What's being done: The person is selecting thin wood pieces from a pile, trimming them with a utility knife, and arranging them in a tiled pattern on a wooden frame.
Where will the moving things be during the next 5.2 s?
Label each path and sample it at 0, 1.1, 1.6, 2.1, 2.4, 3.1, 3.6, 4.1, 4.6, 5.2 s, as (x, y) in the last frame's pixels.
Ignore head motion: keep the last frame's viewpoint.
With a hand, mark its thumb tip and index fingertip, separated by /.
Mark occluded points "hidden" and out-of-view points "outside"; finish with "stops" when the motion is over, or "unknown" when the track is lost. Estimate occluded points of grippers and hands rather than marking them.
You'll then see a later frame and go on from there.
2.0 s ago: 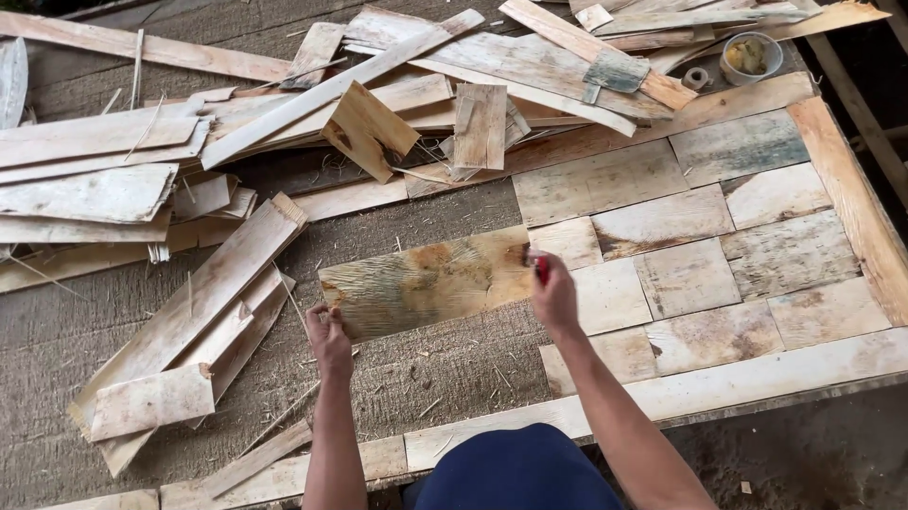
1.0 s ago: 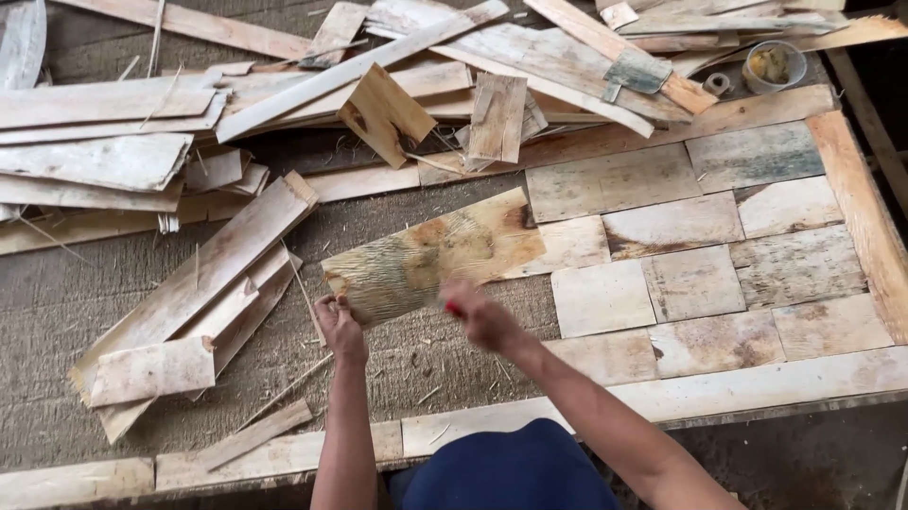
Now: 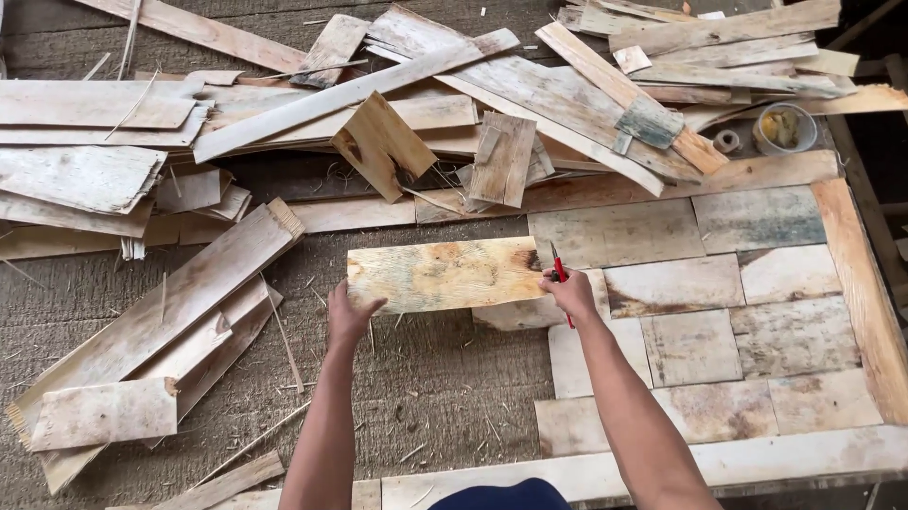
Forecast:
yellowish wood veneer piece with a dark knot: (445, 275) (441, 253) (394, 308) (382, 357) (390, 359) (390, 357) (390, 355) stops
red utility knife: (560, 276) (546, 247) (520, 268) (434, 388) (450, 376) (473, 343) (395, 273) (399, 269) (403, 284) (413, 308)
left hand: (388, 304)/(350, 283) (387, 293)/(351, 261) (325, 378)/(321, 375) (396, 442)/(387, 447) (443, 463)/(440, 474) (408, 378)/(393, 333) (403, 373)/(394, 330) (407, 371)/(398, 330) stops
right hand: (542, 286)/(542, 276) (533, 261)/(531, 254) (495, 262)/(498, 256) (410, 389)/(421, 392) (429, 375)/(433, 368) (456, 339)/(461, 340) (384, 289)/(400, 289) (393, 285)/(405, 289) (394, 301)/(406, 303) (405, 325)/(415, 325)

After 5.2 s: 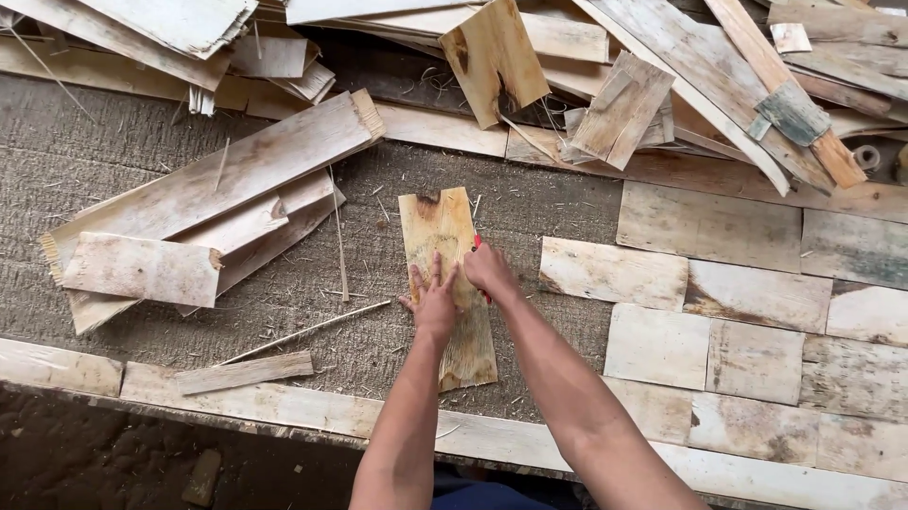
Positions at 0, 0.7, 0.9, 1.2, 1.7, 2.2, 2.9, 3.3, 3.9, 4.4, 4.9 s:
red utility knife: (478, 251) (483, 270) (482, 275) (484, 287) (487, 300) (487, 303) (491, 332) (492, 332) (492, 356) (492, 362) (493, 374)
left hand: (460, 314)/(457, 270) (457, 316)/(458, 270) (459, 316)/(458, 270) (459, 315)/(457, 268) (460, 315)/(458, 269) (463, 331)/(469, 291) (461, 328)/(469, 291) (469, 343)/(477, 306) (477, 344)/(477, 307) (482, 356)/(476, 317) (481, 358)/(475, 319)
right hand: (468, 265)/(473, 269) (472, 283)/(478, 289) (473, 289)/(477, 297) (475, 299)/(479, 307) (478, 314)/(483, 319) (475, 316)/(482, 320) (477, 345)/(485, 346) (479, 344)/(486, 345) (480, 370)/(490, 369) (479, 380)/(489, 376) (484, 389)/(496, 384)

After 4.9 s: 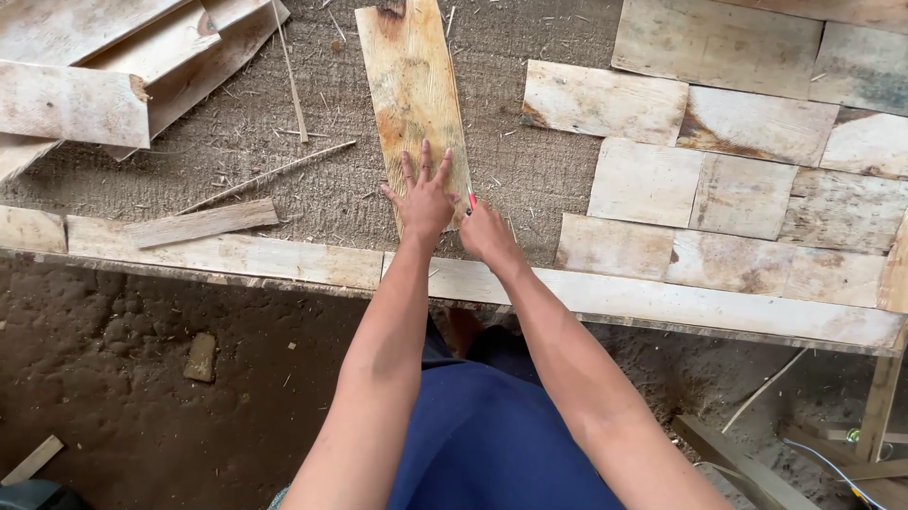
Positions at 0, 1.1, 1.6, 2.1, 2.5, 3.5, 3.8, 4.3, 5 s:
yellowish wood veneer piece with a dark knot: (413, 116) (421, 118) (420, 119) (413, 115) (401, 113) (383, 107) (388, 110) (401, 126) (403, 127)
red utility knife: (471, 207) (489, 253) (495, 207) (483, 211) (470, 201) (447, 182) (458, 180) (466, 178) (471, 176)
left hand: (458, 196)/(451, 152) (462, 197)/(437, 149) (449, 212)/(415, 161) (449, 200)/(410, 158) (453, 236)/(421, 158) (395, 225)/(412, 168) (403, 229)/(420, 172) (427, 241)/(440, 193) (429, 206)/(434, 156)
right hand: (461, 219)/(475, 220) (474, 256)/(478, 265) (477, 214)/(483, 217) (452, 204)/(462, 203) (441, 196)/(448, 195) (418, 179)/(422, 178) (418, 182)/(433, 176) (442, 191)/(448, 189) (451, 182)/(459, 174)

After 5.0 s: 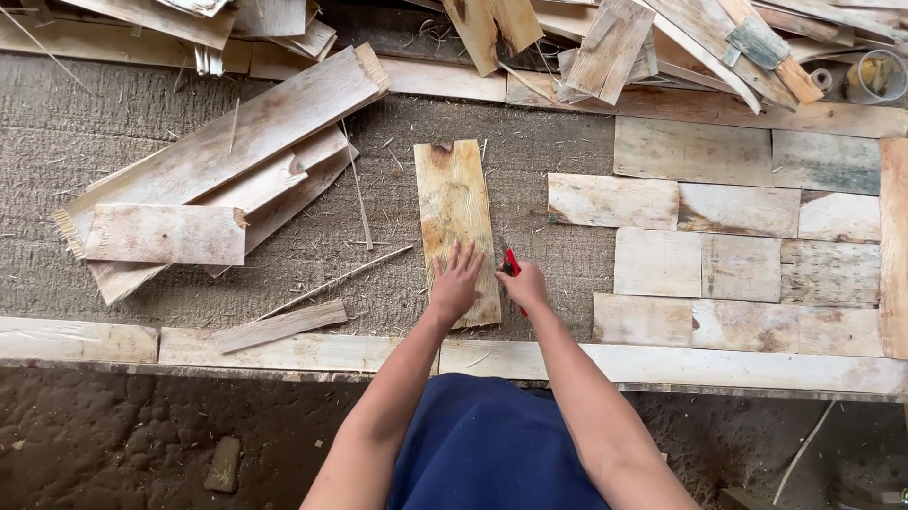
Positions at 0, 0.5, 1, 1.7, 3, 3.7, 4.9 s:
red utility knife: (511, 268) (508, 264) (507, 266) (506, 268) (519, 279) (534, 286) (511, 285)
long thin wood sliver: hidden hidden (493, 224) (492, 227) (525, 241) (546, 261) (308, 168)
left hand: (482, 297)/(484, 256) (488, 298)/(488, 256) (486, 298)/(488, 254) (490, 285)/(487, 256) (485, 281)/(487, 251) (493, 293)/(487, 253) (422, 294)/(427, 274)
right hand: (495, 274)/(500, 267) (491, 270)/(495, 268) (494, 269)/(498, 269) (493, 277)/(496, 269) (498, 288)/(507, 285) (512, 294)/(521, 292) (496, 289)/(495, 287)

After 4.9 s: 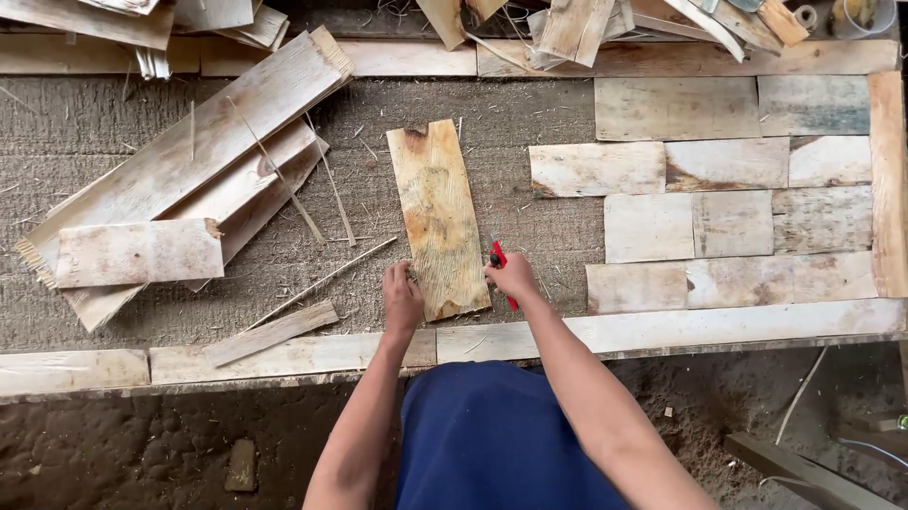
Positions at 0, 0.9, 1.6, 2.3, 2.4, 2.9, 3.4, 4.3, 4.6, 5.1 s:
yellowish wood veneer piece with a dark knot: (438, 220) (425, 164) (500, 207) (478, 202) (467, 202) (441, 200) stops
red utility knife: (501, 265) (525, 219) (549, 232) (530, 220) (516, 216) (492, 208) (491, 169) (468, 159) (474, 173) (480, 193)
left hand: (410, 285)/(413, 264) (378, 148)/(377, 147) (432, 196)/(442, 178) (406, 194)/(400, 169) (394, 197)/(383, 168) (460, 197)/(456, 167) (464, 195)/(455, 154) stops
right hand: (485, 271)/(485, 269) (493, 213)/(500, 209) (531, 229)/(537, 239) (509, 221)/(519, 231) (497, 215)/(508, 224) (481, 221)/(483, 216) (483, 174)/(492, 174) (454, 174)/(468, 185) (460, 185)/(471, 196) (471, 206)/(479, 213)

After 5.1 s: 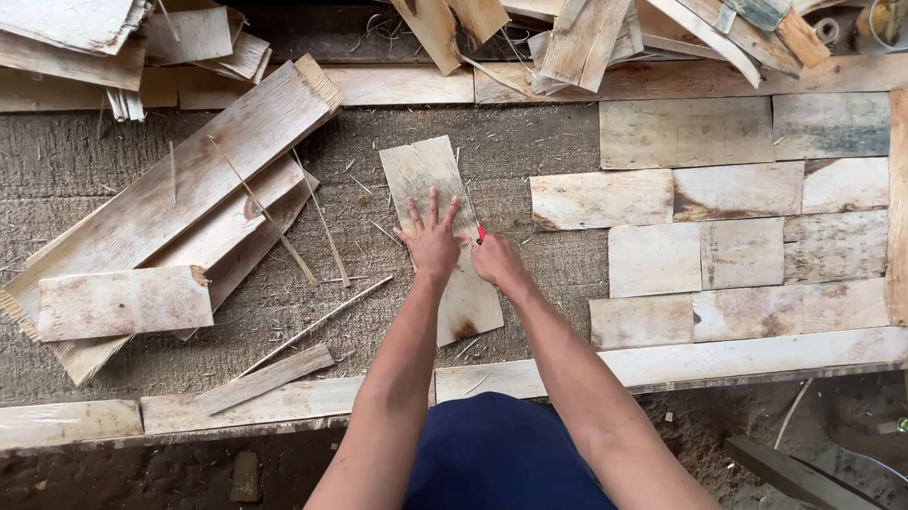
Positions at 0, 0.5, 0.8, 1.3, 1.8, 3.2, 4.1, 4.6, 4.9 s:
red utility knife: (481, 238) (487, 256) (492, 266) (507, 299) (500, 235) (482, 239) (495, 274) (502, 291) (504, 300)
right hand: (471, 255)/(480, 257) (478, 270)/(485, 273) (482, 286)/(491, 287) (496, 314)/(505, 314) (491, 244)/(495, 257) (472, 253)/(478, 266) (483, 287)/(490, 294) (492, 303)/(499, 307) (494, 314)/(503, 317)

